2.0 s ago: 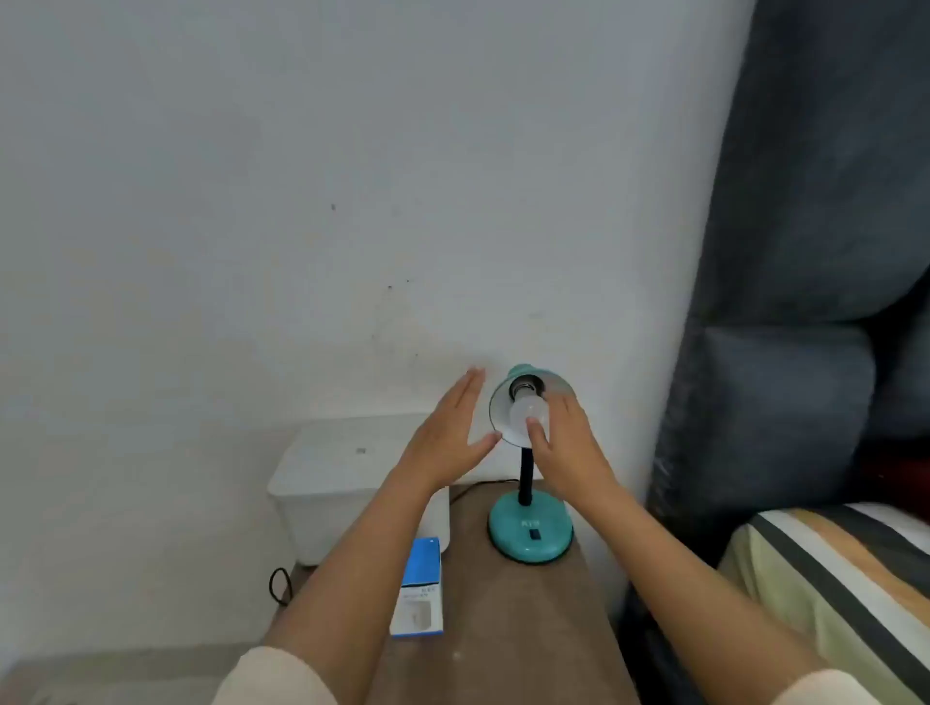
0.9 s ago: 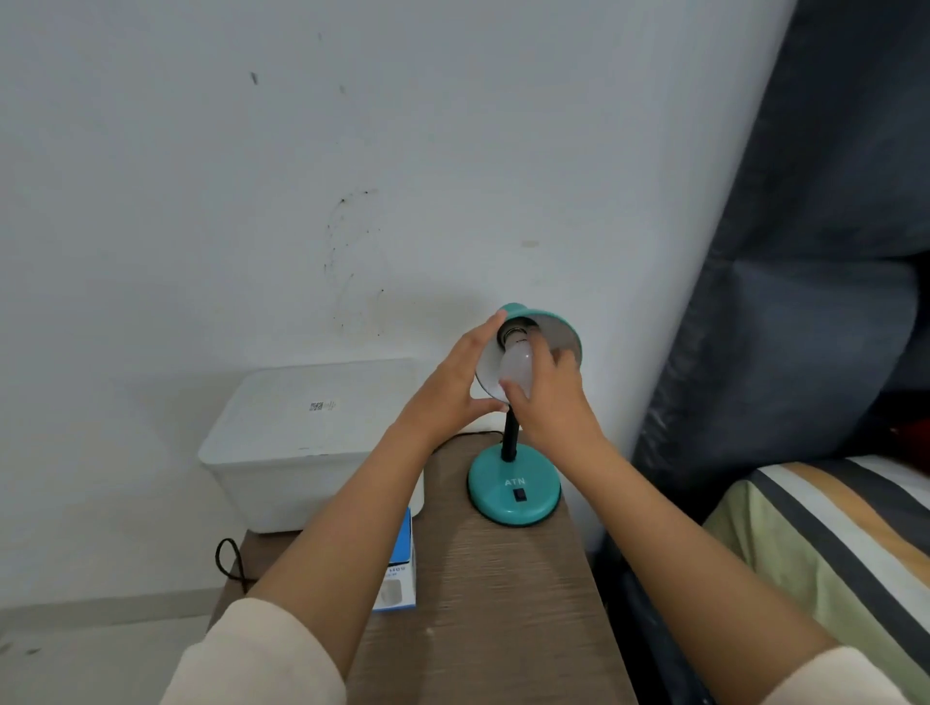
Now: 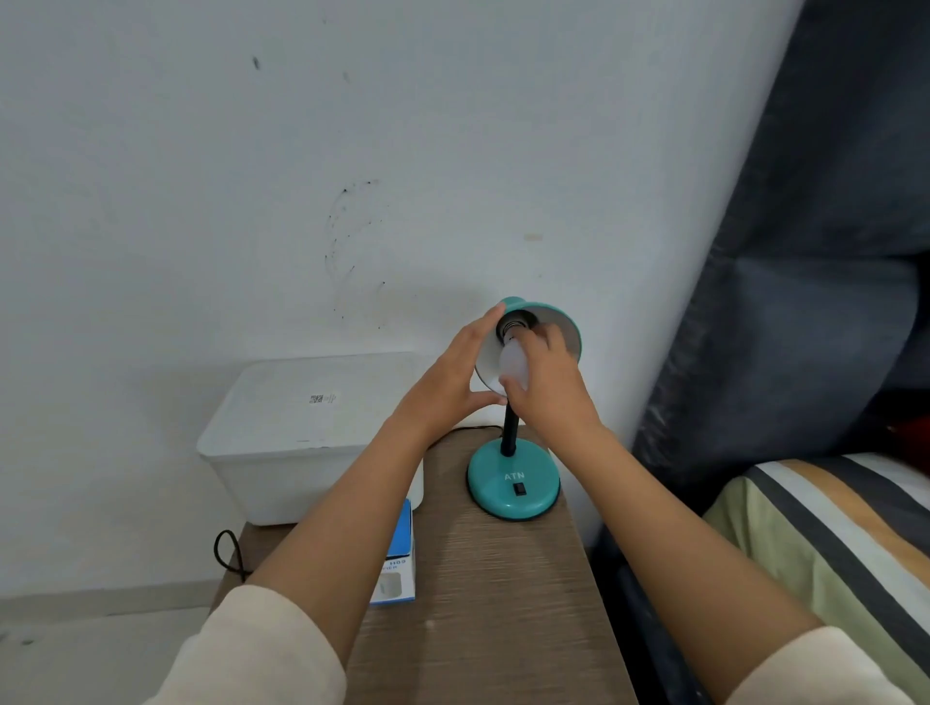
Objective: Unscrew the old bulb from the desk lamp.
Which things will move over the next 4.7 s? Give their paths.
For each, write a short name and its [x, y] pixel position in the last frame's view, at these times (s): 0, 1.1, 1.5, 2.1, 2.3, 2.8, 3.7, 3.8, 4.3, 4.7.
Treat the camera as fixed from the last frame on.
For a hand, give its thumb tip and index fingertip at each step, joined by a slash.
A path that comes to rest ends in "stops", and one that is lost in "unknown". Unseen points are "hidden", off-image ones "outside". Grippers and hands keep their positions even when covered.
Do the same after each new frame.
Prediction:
white light bulb: [514, 360] [520, 353] [518, 354] [515, 356] [518, 354] [513, 357] [514, 358] [514, 356] [522, 357] [517, 465]
left hand: [511, 396]/[499, 305] [512, 395]/[502, 306] [513, 397]/[503, 306] [511, 396]/[500, 305] [512, 396]/[503, 304] [511, 394]/[505, 303] [509, 393]/[500, 307] [509, 390]/[500, 307] [501, 394]/[501, 306] [447, 465]/[427, 416]
right hand: [509, 372]/[514, 322] [500, 356]/[533, 320] [515, 374]/[525, 326] [513, 372]/[520, 322] [506, 367]/[534, 326] [506, 368]/[515, 327] [509, 382]/[520, 331] [494, 367]/[521, 328] [504, 372]/[530, 330] [496, 453]/[523, 409]

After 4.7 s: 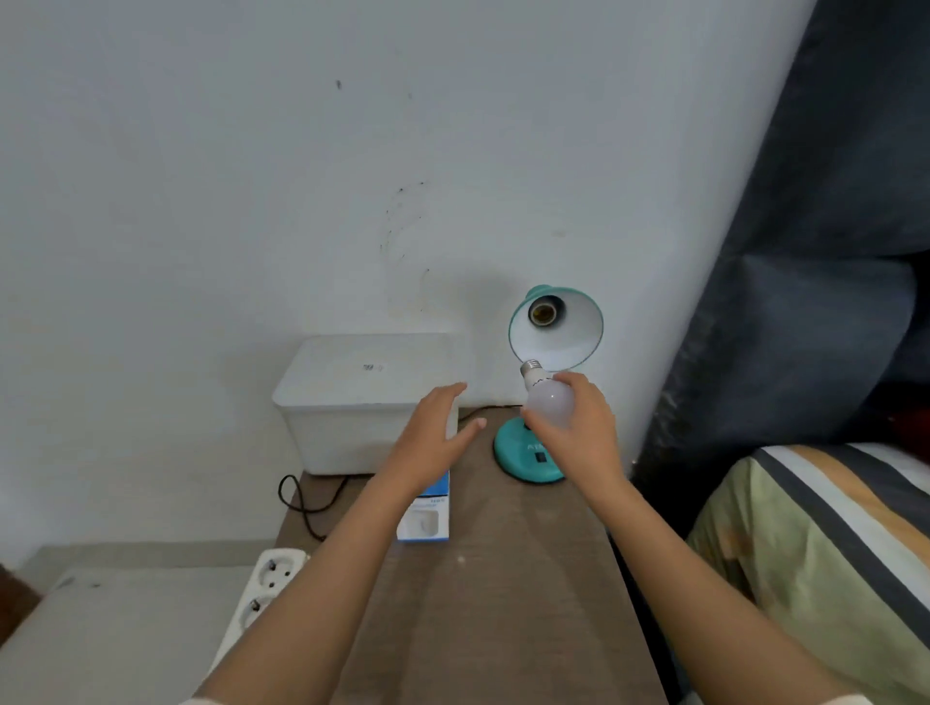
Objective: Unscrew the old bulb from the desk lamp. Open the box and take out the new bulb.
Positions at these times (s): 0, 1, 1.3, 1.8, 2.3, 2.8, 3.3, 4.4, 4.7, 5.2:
white light bulb: [546, 395] [481, 520] [508, 512] stops
white light bulb: hidden hidden hidden hidden hidden hidden [425, 505] [426, 498] [432, 494] [465, 492]
left hand: [484, 415]/[467, 377] [436, 509]/[402, 447] [438, 520]/[407, 454] [437, 513]/[408, 454] [436, 515]/[406, 455] [434, 515]/[401, 454] [443, 530]/[400, 452] stops
right hand: [525, 404]/[549, 372] [472, 536]/[493, 500] [464, 489]/[475, 460] [428, 497]/[424, 469] [428, 496]/[422, 475] [423, 495]/[443, 492] [440, 420]/[437, 415] [416, 511]/[416, 481] [414, 512]/[417, 474] [447, 503]/[468, 474]

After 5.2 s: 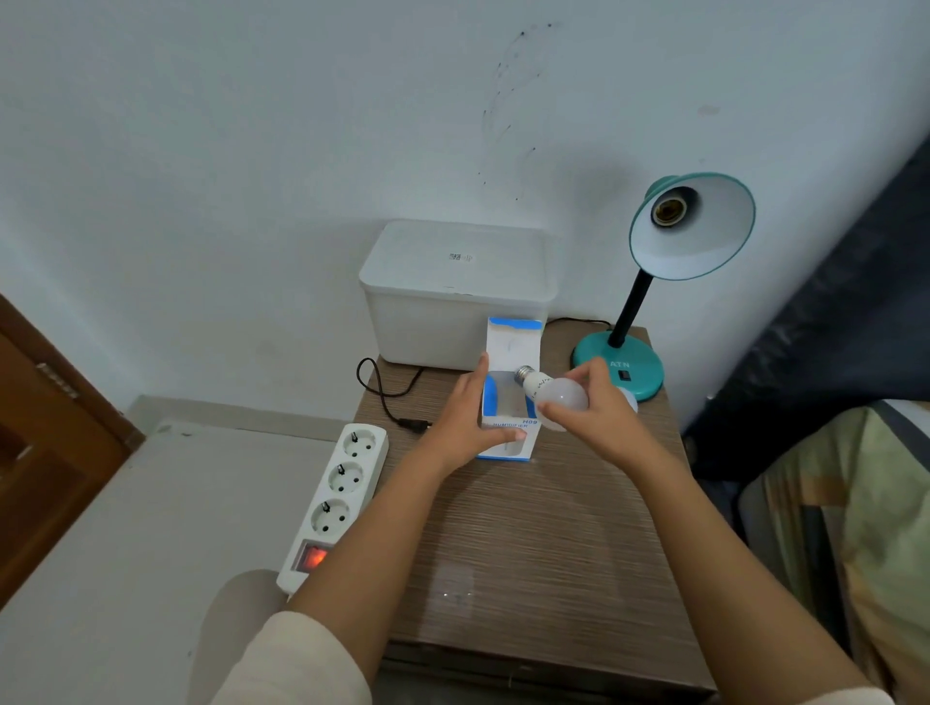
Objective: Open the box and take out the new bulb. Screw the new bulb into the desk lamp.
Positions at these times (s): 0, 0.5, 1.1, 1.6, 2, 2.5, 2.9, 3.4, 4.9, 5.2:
white light bulb: [557, 395] [567, 384] [557, 372] [552, 382] [553, 383] [553, 384] [588, 361] [686, 237] [691, 220] [690, 220]
blue and white cardboard bulb box: [509, 411] [512, 409] [512, 413] [511, 415] [513, 415] [517, 417] [519, 417] [530, 407] stops
left hand: [527, 432]/[481, 353] [526, 431]/[482, 353] [523, 431]/[489, 362] [520, 428]/[503, 374] [521, 427]/[502, 372] [519, 426]/[497, 367] [523, 411]/[496, 358] [650, 257]/[644, 179] [656, 272]/[672, 171] [659, 272]/[677, 168]
right hand: [537, 403]/[561, 378] [552, 381]/[555, 362] [534, 378]/[546, 345] [530, 395]/[546, 348] [532, 394]/[553, 352] [535, 394]/[555, 353] [562, 367]/[589, 337] [668, 241]/[688, 215] [677, 204]/[704, 203] [672, 218]/[711, 208]

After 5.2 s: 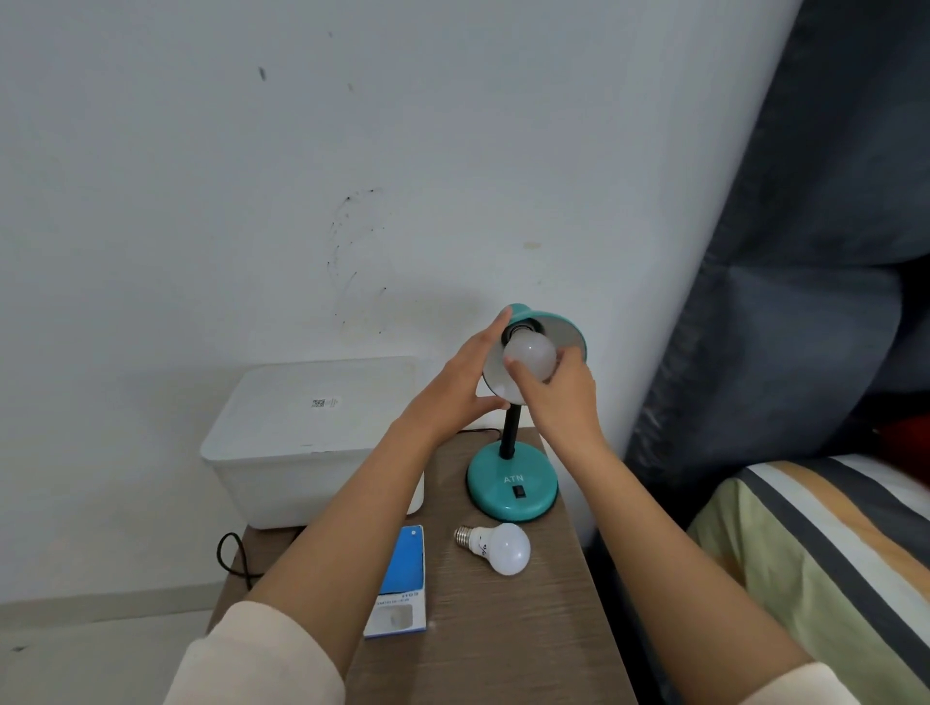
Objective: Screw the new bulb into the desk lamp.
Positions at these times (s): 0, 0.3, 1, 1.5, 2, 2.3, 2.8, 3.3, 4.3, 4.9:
left hand: [513, 404]/[505, 310] [511, 403]/[504, 310] [516, 400]/[503, 311] [513, 400]/[503, 311] [512, 401]/[501, 311] [514, 400]/[503, 311] [515, 401]/[504, 313] [514, 401]/[504, 312] [514, 402]/[505, 311] [496, 396]/[496, 314]
right hand: [510, 356]/[547, 338] [522, 346]/[548, 335] [509, 362]/[520, 327] [522, 342]/[535, 320] [519, 344]/[538, 328] [494, 373]/[532, 338] [503, 366]/[536, 322] [502, 360]/[545, 337] [506, 370]/[539, 343] [521, 380]/[540, 349]

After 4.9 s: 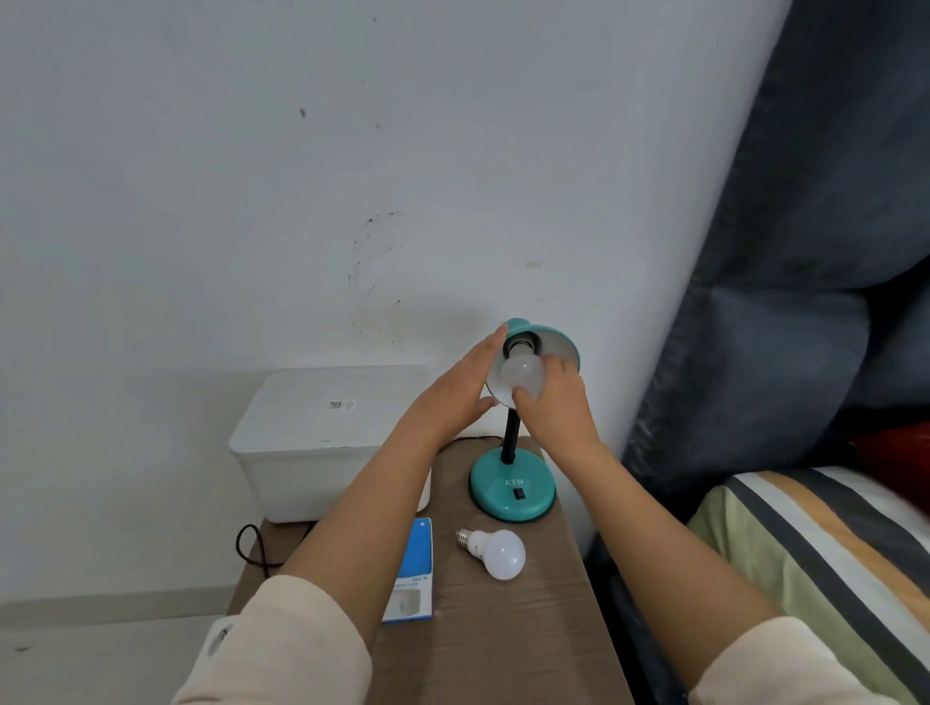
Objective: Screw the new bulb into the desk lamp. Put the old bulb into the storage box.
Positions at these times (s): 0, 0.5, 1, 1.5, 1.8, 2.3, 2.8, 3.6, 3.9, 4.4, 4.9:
white light bulb: [496, 551] [496, 551] [496, 551] [496, 551] [496, 551] [496, 551] [496, 551] [492, 543] [488, 531] [479, 481] [376, 386]
white plastic storage box lid: [337, 407] [337, 407] [338, 406] [332, 398] [354, 530] outside outside stops
left hand: [500, 398]/[501, 324] [364, 401]/[338, 380] [291, 423]/[266, 407] [267, 421]/[230, 387] [266, 609]/[211, 550] outside outside [300, 447]/[222, 433] [304, 442]/[235, 431] [300, 443]/[225, 428] [300, 444]/[233, 421]
right hand: [523, 383]/[540, 357] [439, 437]/[448, 438] [403, 405]/[424, 392] [408, 406]/[438, 384] [448, 555]/[475, 509] outside outside [492, 559]/[506, 519] [486, 542]/[501, 509] [476, 500]/[499, 465] [373, 396]/[390, 368]

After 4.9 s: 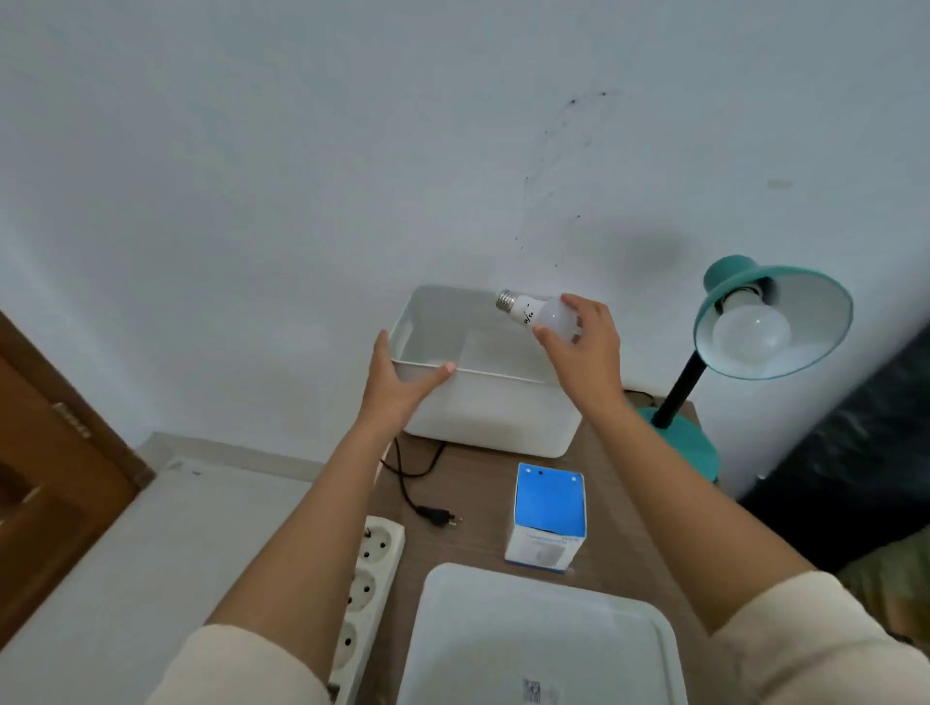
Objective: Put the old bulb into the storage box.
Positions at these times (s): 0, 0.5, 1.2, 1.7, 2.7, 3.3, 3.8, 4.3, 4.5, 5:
white light bulb: [545, 315] [513, 339] [529, 335] [535, 364] [535, 364] hidden hidden hidden hidden hidden
white plastic storage box lid: [542, 648] [542, 648] [542, 648] [542, 648] [559, 680] [517, 382] [494, 329] stops
left hand: [452, 364]/[385, 327] [452, 366]/[393, 327] [443, 368]/[399, 342] [473, 632]/[432, 571] [460, 690]/[418, 607] [428, 375]/[387, 330] [433, 317]/[419, 308] [434, 315]/[418, 315] [408, 326]/[391, 313] [382, 568]/[364, 533]
right hand: [540, 326]/[561, 296] [510, 342]/[528, 315] [546, 333]/[559, 325] [672, 640]/[681, 601] outside/[744, 689] [636, 396]/[664, 349] [578, 328]/[572, 327] [570, 333]/[573, 349] [561, 349]/[568, 336] [421, 517]/[419, 494]

